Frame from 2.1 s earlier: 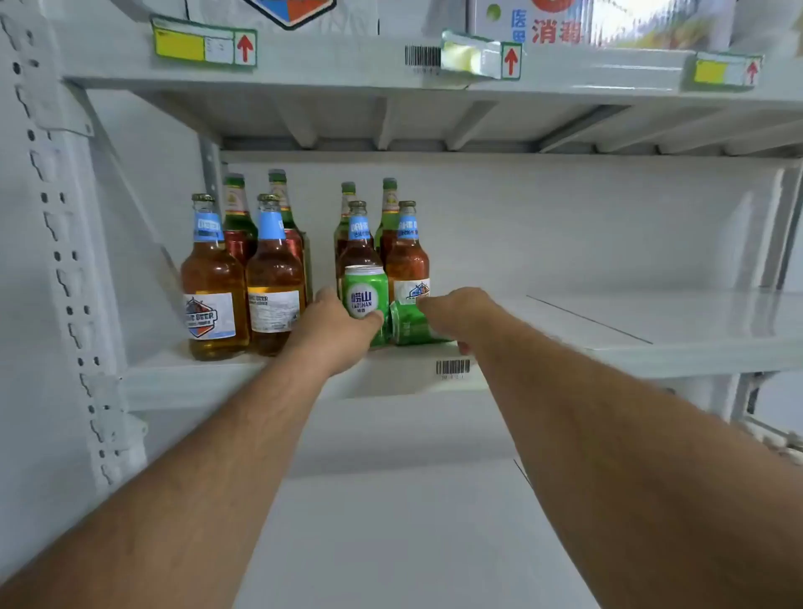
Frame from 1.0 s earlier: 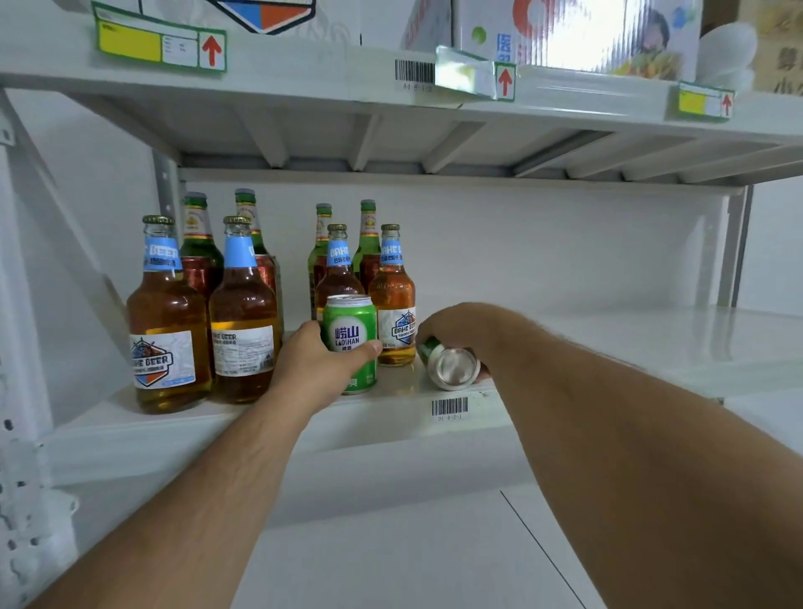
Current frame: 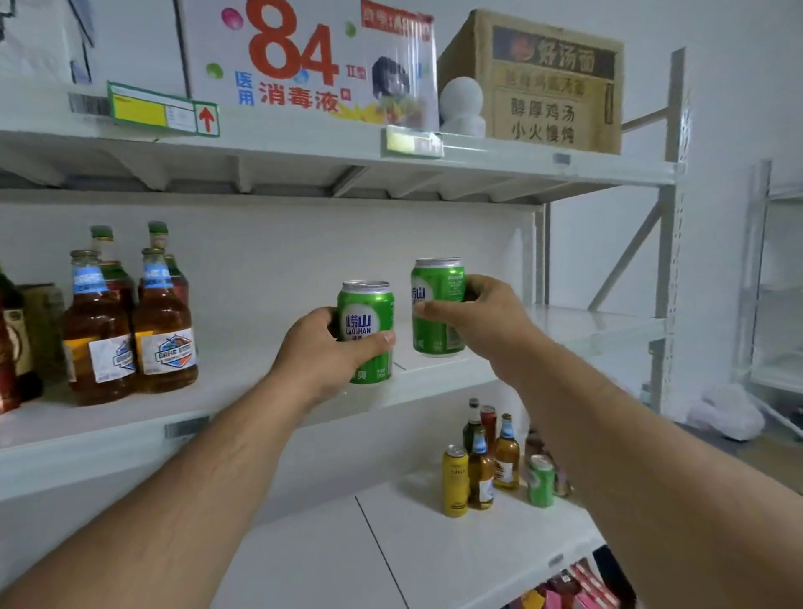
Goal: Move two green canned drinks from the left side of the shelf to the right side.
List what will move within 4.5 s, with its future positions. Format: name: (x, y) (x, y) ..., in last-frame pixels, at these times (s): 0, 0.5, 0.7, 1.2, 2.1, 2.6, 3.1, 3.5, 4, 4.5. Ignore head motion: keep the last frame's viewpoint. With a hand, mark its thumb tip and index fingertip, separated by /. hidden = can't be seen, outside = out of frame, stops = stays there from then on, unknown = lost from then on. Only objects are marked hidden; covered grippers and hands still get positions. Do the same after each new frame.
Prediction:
green Laoshan can: (365, 330) (559, 307) (571, 298) (550, 283) (561, 267) (550, 272) (550, 277) (552, 276) (572, 278) (582, 278)
green Laoshan can: (438, 305) (577, 295) (584, 288) (569, 273) (548, 273) (538, 285) stops
left hand: (392, 335)/(366, 324) (535, 316)/(505, 305) (553, 308)/(524, 298) (546, 293)/(523, 288) (544, 278)/(525, 276) (533, 285)/(515, 284) (534, 292)/(517, 291) (535, 290)/(518, 289) (555, 293)/(535, 290) (565, 293)/(541, 289)
right hand: (418, 305)/(430, 293) (567, 291)/(577, 281) (575, 284)/(582, 276) (561, 271)/(567, 266) (547, 273)/(549, 269) (537, 284)/(540, 283) (534, 289)/(535, 288) (531, 288)/(533, 287) (560, 286)/(566, 281) (566, 287)/(558, 285)

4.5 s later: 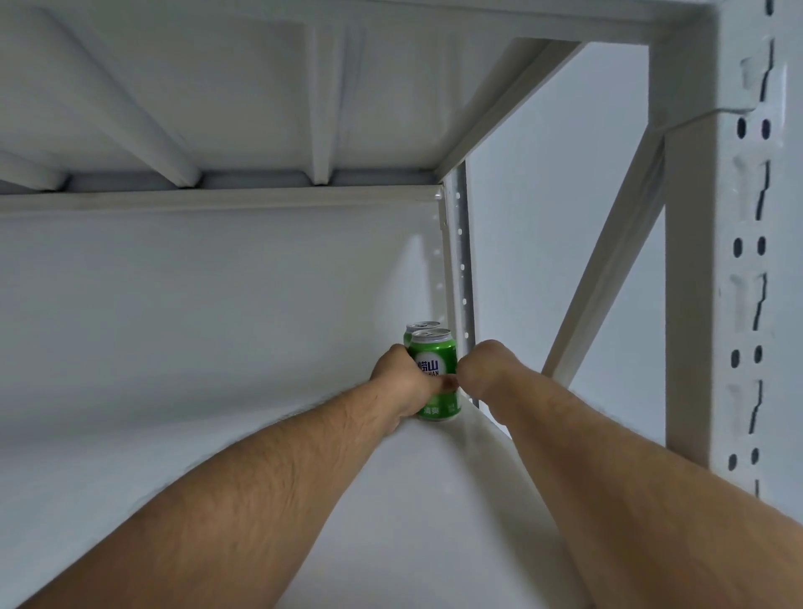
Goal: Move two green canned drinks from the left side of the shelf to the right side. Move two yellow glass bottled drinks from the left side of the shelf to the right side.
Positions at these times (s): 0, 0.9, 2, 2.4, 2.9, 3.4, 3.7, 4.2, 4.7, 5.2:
yellow beer bottle with blue neck label: hidden outside outside outside outside outside outside outside outside (14, 425)
left hand: (464, 383)/(425, 366) outside unknown
right hand: (464, 371)/(456, 362) outside unknown

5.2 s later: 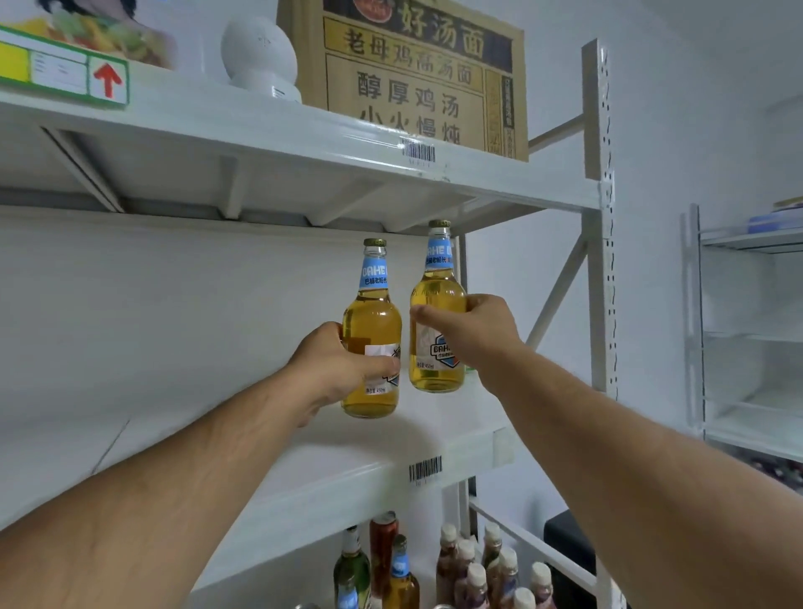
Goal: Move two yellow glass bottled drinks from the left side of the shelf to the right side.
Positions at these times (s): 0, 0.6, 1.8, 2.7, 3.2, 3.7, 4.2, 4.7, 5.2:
yellow beer bottle with blue neck label: (371, 339) (398, 321) (401, 322) (426, 317) (449, 330) (450, 332) (449, 331) (453, 327) hidden
yellow beer bottle with blue neck label: (438, 318) (437, 306) (412, 333) stops
left hand: (401, 363)/(374, 341) (418, 340)/(398, 329) (405, 343)/(386, 333) (428, 336)/(410, 326) (453, 348)/(438, 338) (451, 351)/(436, 340) (448, 350)/(430, 340) (398, 359)/(360, 328) (149, 436)/(86, 380)
right hand: (413, 308)/(438, 308) (421, 300)/(438, 303) (401, 331)/(414, 331) (440, 306)/(448, 306) (458, 299)/(460, 292) (462, 305)/(462, 301) (465, 307)/(464, 303) (423, 320)/(415, 305) (209, 415)/(207, 373)

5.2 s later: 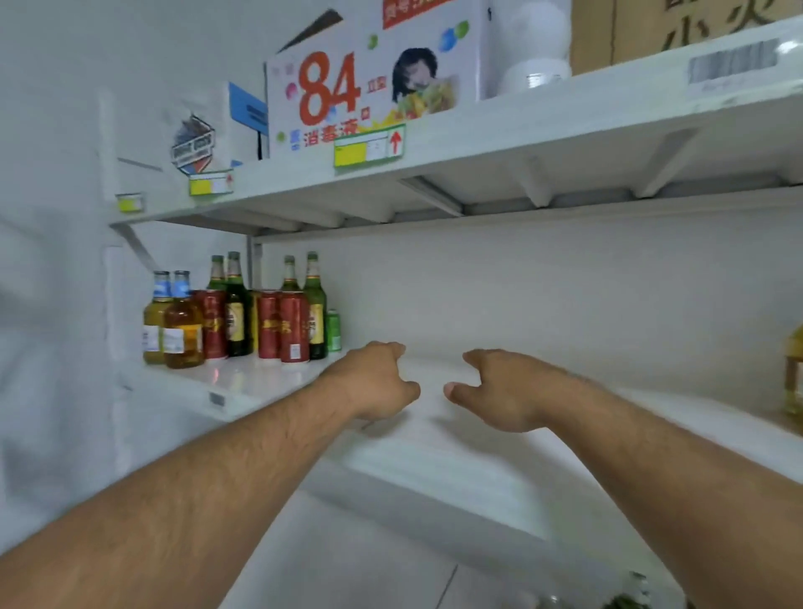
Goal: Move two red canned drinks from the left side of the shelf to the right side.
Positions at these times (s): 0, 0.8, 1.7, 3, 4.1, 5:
tall red can: (269, 325) (269, 325) (269, 325) (262, 322) (354, 343) (574, 344)
tall red can: (294, 326) (294, 326) (294, 326) (294, 311) (387, 329) (670, 338)
left hand: (418, 380)/(402, 334) (212, 385)/(206, 349) (248, 339)/(251, 323) (270, 326)/(268, 315) (362, 354)/(368, 334) (602, 357)/(585, 338)
right hand: (443, 379)/(465, 347) (234, 376)/(267, 353) (258, 334)/(280, 332) (272, 295)/(292, 299) (354, 296)/(381, 301) (626, 303)/(667, 309)

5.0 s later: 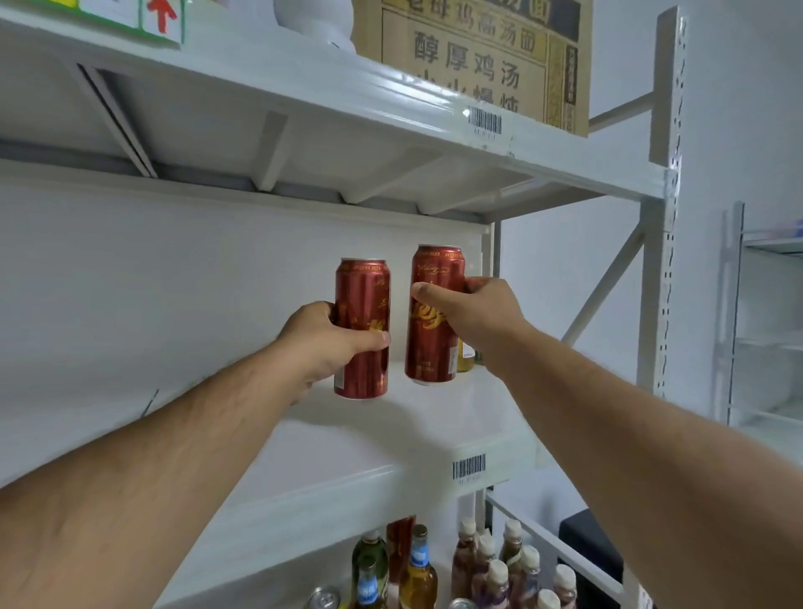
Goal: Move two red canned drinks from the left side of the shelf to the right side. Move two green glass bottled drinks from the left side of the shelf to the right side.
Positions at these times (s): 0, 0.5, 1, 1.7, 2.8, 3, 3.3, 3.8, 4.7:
tall red can: (361, 329) (382, 321) (395, 310) (391, 314) (439, 321) (444, 324) (447, 324) (449, 325) (451, 331)
tall red can: (434, 314) (422, 313) (399, 319) (390, 334) stops
left hand: (389, 337)/(366, 323) (398, 330)/(378, 316) (397, 322)/(378, 310) (381, 330)/(367, 319) (434, 333)/(418, 323) (444, 336)/(421, 327) (444, 339)/(420, 329) (437, 339)/(411, 329) (87, 447)/outside
right hand: (412, 288)/(431, 291) (413, 287)/(426, 291) (400, 299)/(410, 301) (390, 311)/(402, 314) (439, 331)/(443, 327) (441, 332)/(443, 327) (444, 333)/(445, 323) (450, 338)/(450, 334) (155, 415)/(179, 360)

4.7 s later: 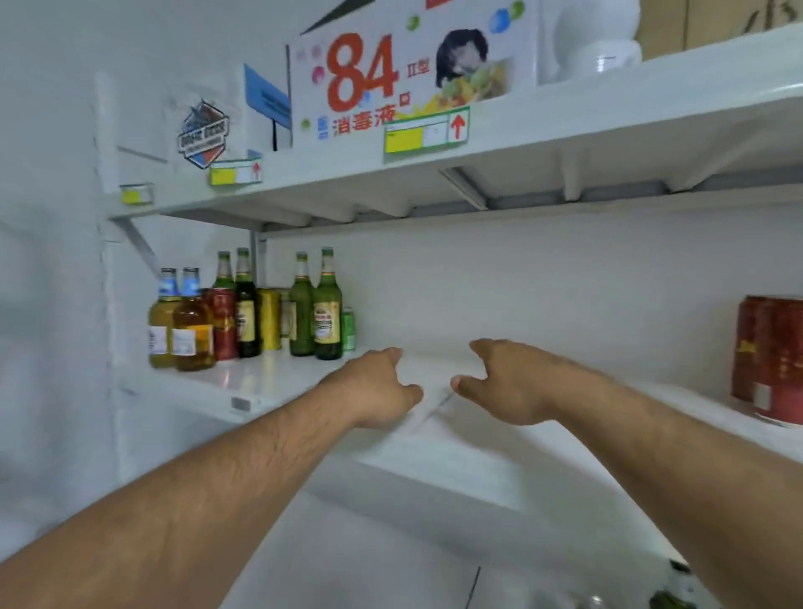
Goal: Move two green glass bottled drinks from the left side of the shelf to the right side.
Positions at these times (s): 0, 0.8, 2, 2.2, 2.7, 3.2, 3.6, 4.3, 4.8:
green Yanjing beer bottle: (301, 313) (301, 313) (301, 313) (301, 313) (302, 309) (306, 310) (305, 308) (313, 319) (411, 331)
green Yanjing beer bottle: (327, 311) (327, 311) (327, 311) (327, 311) (328, 309) (335, 311) (342, 300) (360, 311) (489, 313)
left hand: (424, 382)/(399, 339) (260, 368)/(244, 335) (266, 337)/(268, 323) (278, 329)/(277, 318) (308, 319)/(301, 309) (313, 321)/(307, 314) (311, 318)/(306, 310) (310, 337)/(322, 321) (417, 356)/(422, 331)
right hand: (450, 372)/(474, 343) (283, 358)/(315, 341) (273, 333)/(296, 330) (284, 323)/(301, 318) (307, 303)/(317, 305) (306, 297)/(331, 303) (308, 284)/(339, 290) (311, 288)/(352, 299) (422, 279)/(480, 291)

